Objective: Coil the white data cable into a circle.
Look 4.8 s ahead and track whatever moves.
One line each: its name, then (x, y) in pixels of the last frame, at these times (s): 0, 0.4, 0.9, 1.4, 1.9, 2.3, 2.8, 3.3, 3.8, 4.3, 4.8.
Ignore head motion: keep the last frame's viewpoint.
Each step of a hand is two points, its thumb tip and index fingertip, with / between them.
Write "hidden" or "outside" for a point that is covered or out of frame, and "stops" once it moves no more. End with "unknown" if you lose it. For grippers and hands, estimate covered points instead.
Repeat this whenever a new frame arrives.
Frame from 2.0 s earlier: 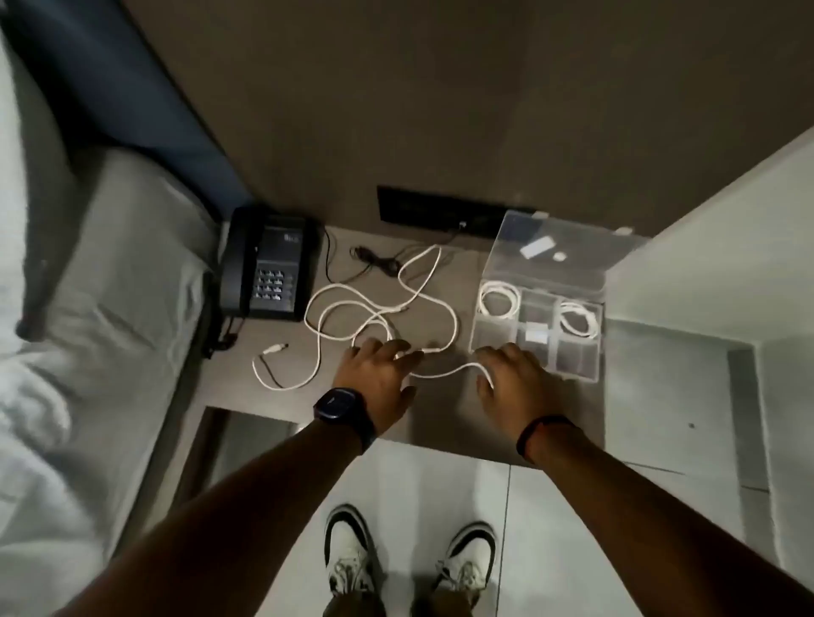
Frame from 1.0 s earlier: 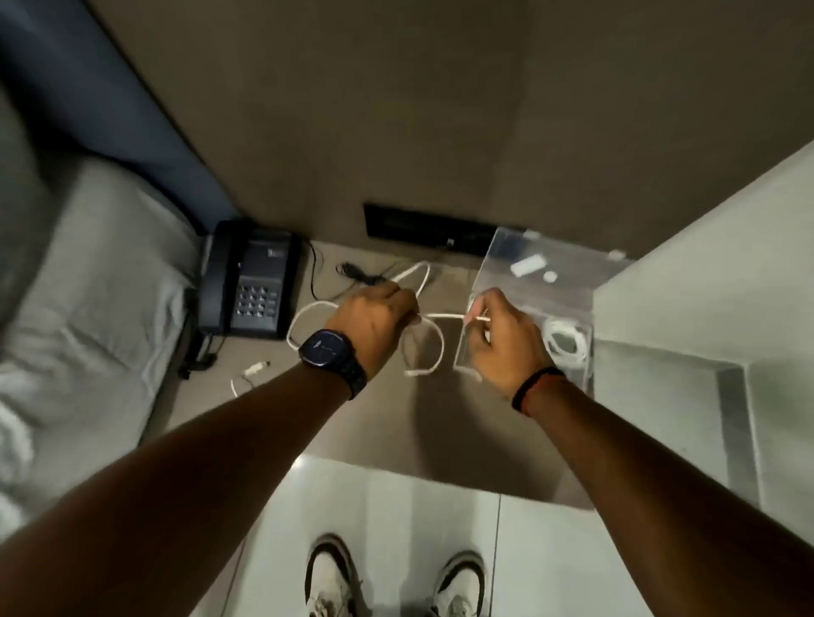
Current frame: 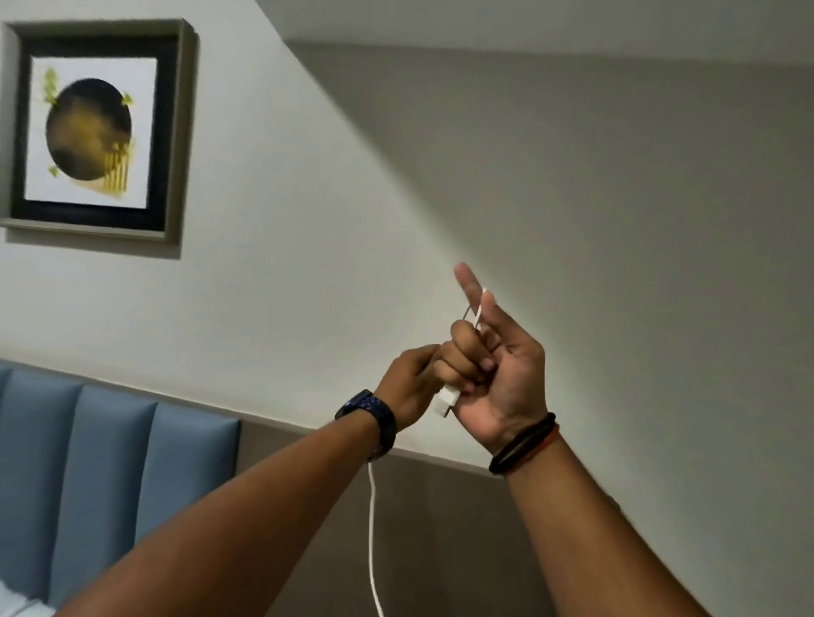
white data cable: (426, 401) (458, 373) (413, 374) (509, 372) (448, 383) (520, 345) (463, 391) (537, 349) (555, 387) (520, 399) (518, 397)
left hand: (437, 371)/(450, 380) (446, 346)/(415, 388) (408, 326)/(369, 367) (486, 354)/(450, 405) (432, 326)/(398, 371) (476, 346)/(459, 401) (444, 338)/(398, 376) (489, 343)/(464, 401) (486, 392)/(472, 413) (473, 385)/(466, 400) (474, 366)/(484, 369)
right hand: (478, 297)/(447, 269) (548, 302)/(617, 300) (452, 367)/(490, 421) (594, 282)/(597, 262) (483, 364)/(510, 445) (568, 240)/(543, 248) (491, 384)/(526, 460) (619, 236)/(578, 249) (543, 328)/(544, 366) (506, 374)/(520, 420) (528, 346)/(568, 400)

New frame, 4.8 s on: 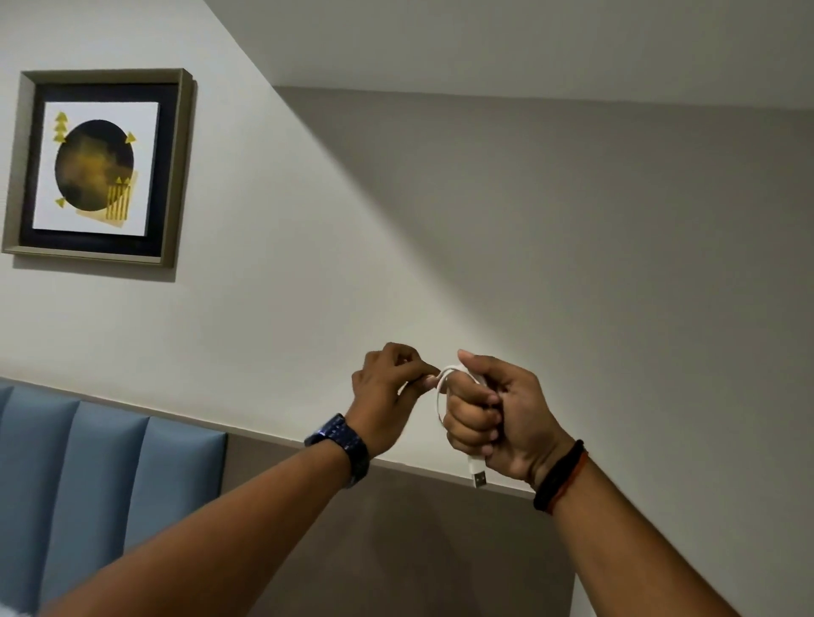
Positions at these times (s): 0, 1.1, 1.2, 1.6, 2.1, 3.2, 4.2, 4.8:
white data cable: (458, 401) (471, 393) (470, 395) (460, 393) (455, 403) (446, 427) (442, 428) (438, 421)
left hand: (426, 375)/(436, 377) (461, 390)/(460, 409) (457, 387)/(458, 404) (444, 376)/(448, 382) (431, 384)/(434, 376) (397, 393)/(404, 389) (437, 393)/(437, 411) (427, 388)/(432, 406)
right hand: (458, 355)/(491, 400) (479, 378)/(507, 403) (474, 370)/(495, 402) (470, 370)/(459, 394) (466, 387)/(454, 403) (455, 411)/(447, 427) (447, 432)/(463, 444) (458, 437)/(453, 419)

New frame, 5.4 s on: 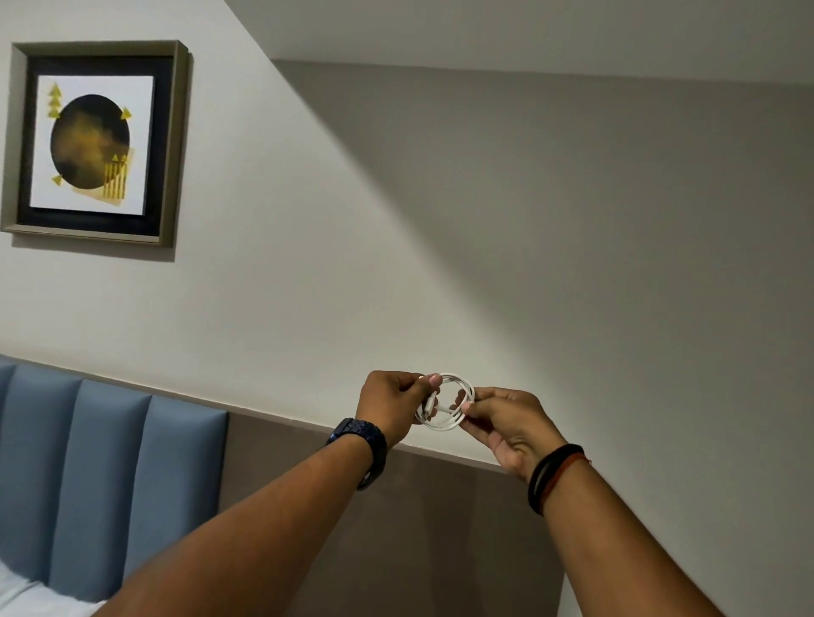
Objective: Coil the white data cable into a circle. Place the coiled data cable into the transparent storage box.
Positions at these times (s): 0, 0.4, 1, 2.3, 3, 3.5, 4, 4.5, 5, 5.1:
white data cable: (444, 402) (451, 413) (455, 424) (449, 427) (443, 432) (424, 426) (413, 427) (421, 437) (444, 570) outside
left hand: (436, 373)/(440, 390) (445, 382)/(447, 401) (447, 394)/(447, 414) (433, 417)/(430, 427) (426, 422)/(423, 436) (412, 404)/(409, 429) (394, 409)/(397, 426) (406, 422)/(410, 440) (427, 559)/(422, 566) outside
right hand: (464, 415)/(457, 400) (474, 433)/(473, 412) (456, 439)/(453, 423) (450, 420)/(455, 407) (441, 424)/(442, 425) (437, 458)/(439, 429) (452, 448)/(441, 438) (436, 442)/(444, 453) (453, 586)/(466, 565) outside

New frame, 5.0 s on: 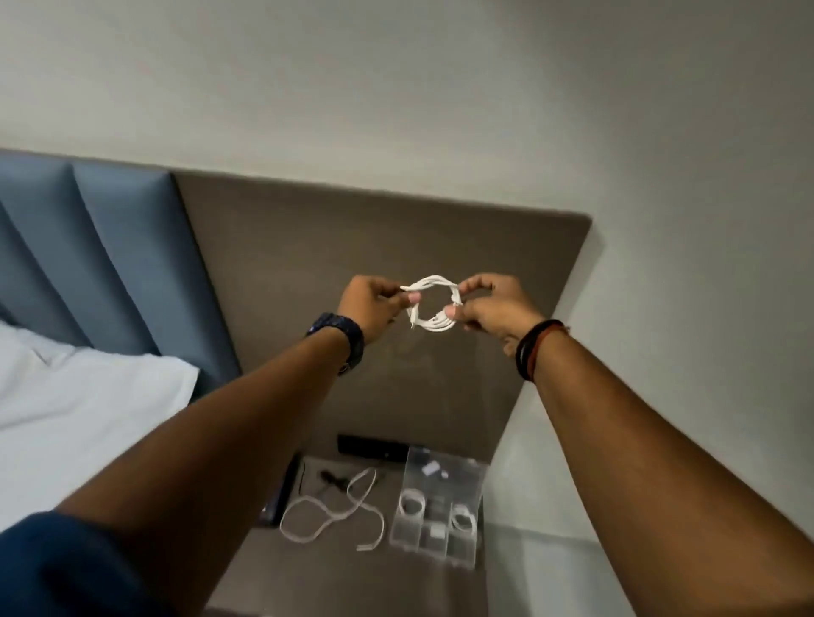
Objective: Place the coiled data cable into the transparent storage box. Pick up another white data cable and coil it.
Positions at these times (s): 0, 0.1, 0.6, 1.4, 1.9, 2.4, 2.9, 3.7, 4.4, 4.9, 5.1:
white data cable: (434, 303) (432, 365) (417, 513) (404, 534) (402, 533) (406, 540) (403, 538) (403, 538) hidden hidden hidden
white data cable: (336, 514) (336, 514) (336, 514) (336, 514) (336, 514) (336, 514) (341, 520) (360, 467) (332, 66) (337, 39) outside
left hand: (417, 298)/(413, 305) (417, 356)/(412, 365) (406, 517)/(406, 516) (394, 546)/(397, 528) (392, 536)/(394, 526) (402, 545)/(400, 529) (374, 518)/(383, 502) (370, 441)/(369, 443) (321, 57)/(300, 122) outside/(263, 40) outside
right hand: (445, 318)/(458, 298) (445, 375)/(455, 356) (428, 522)/(428, 511) (416, 536)/(411, 534) (417, 538)/(411, 534) (422, 536)/(423, 535) (414, 522)/(416, 524) (388, 444)/(386, 452) outside outside/(397, 44) outside

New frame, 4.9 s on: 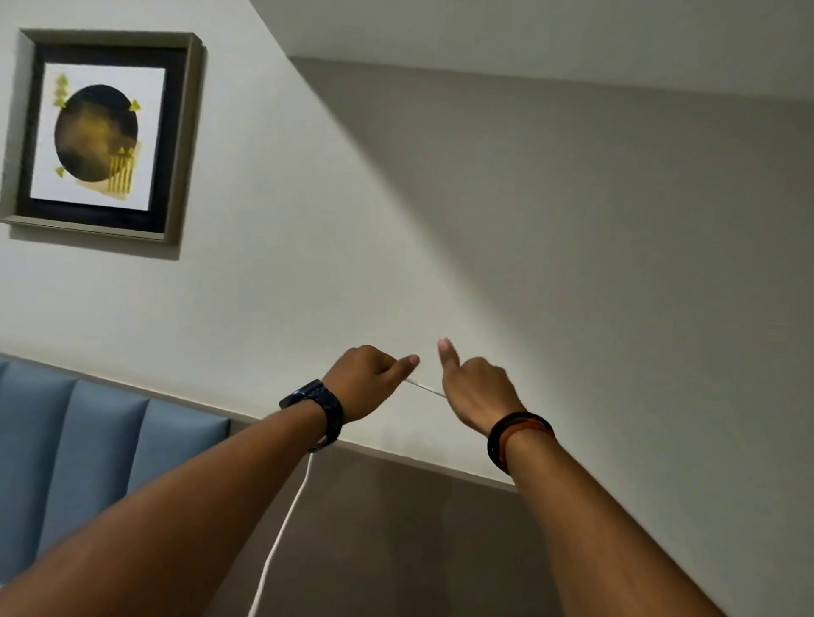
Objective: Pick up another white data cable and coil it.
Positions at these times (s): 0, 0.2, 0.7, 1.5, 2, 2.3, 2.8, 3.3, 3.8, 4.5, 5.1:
white data cable: (413, 384) (403, 366) (407, 390) (414, 383) (464, 383) (564, 380) (428, 385) (556, 354) (457, 377) (501, 370) (492, 368)
left hand: (417, 355)/(369, 385) (396, 321)/(362, 363) (424, 290)/(404, 338) (388, 323)/(347, 353) (428, 375)/(391, 420) (415, 404)/(367, 433) (369, 344)/(350, 384) (453, 361)/(411, 397) (430, 335)/(426, 345) (475, 363)/(484, 354) (473, 358)/(478, 357)
right hand: (443, 339)/(448, 384) (446, 330)/(454, 395) (435, 313)/(473, 384) (445, 367)/(474, 437) (527, 291)/(532, 282) (569, 328)/(586, 320) (433, 340)/(463, 401) (524, 323)/(522, 332) (464, 329)/(492, 381) (521, 337)/(543, 384) (505, 333)/(514, 378)

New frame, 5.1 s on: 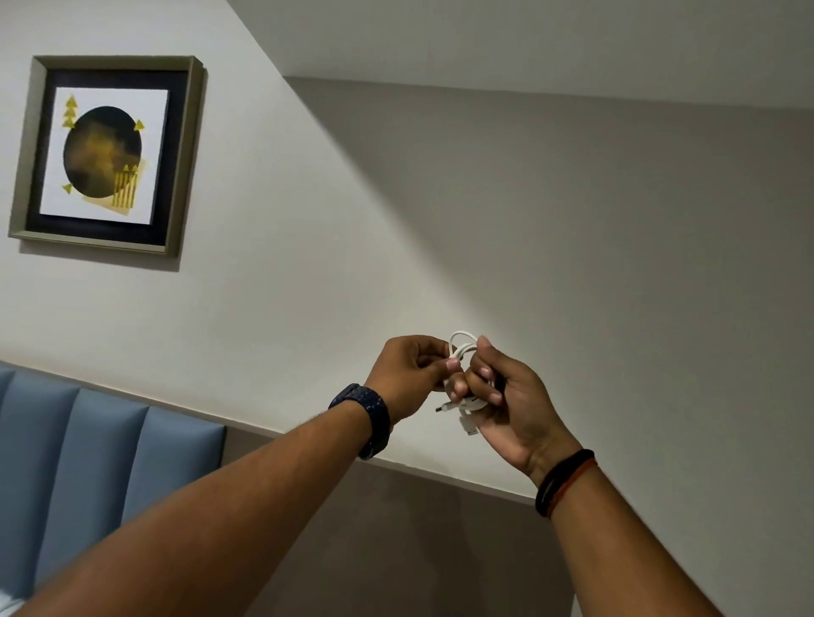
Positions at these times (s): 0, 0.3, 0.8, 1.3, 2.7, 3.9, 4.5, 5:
white data cable: (467, 371) (457, 373) (457, 380) (451, 386) (436, 419) (450, 420) (457, 432) (458, 444)
left hand: (452, 363)/(457, 361) (441, 360)/(445, 352) (441, 369)/(421, 351) (455, 402)/(432, 372) (405, 412)/(435, 401) (436, 403)/(430, 369) (448, 433)/(451, 411) (433, 456)/(448, 446)
right hand: (481, 338)/(487, 381) (473, 354)/(465, 389) (465, 367)/(465, 385) (468, 372)/(468, 391) (446, 400)/(437, 418) (462, 417)/(465, 402) (474, 421)/(468, 420) (474, 433)/(469, 433)

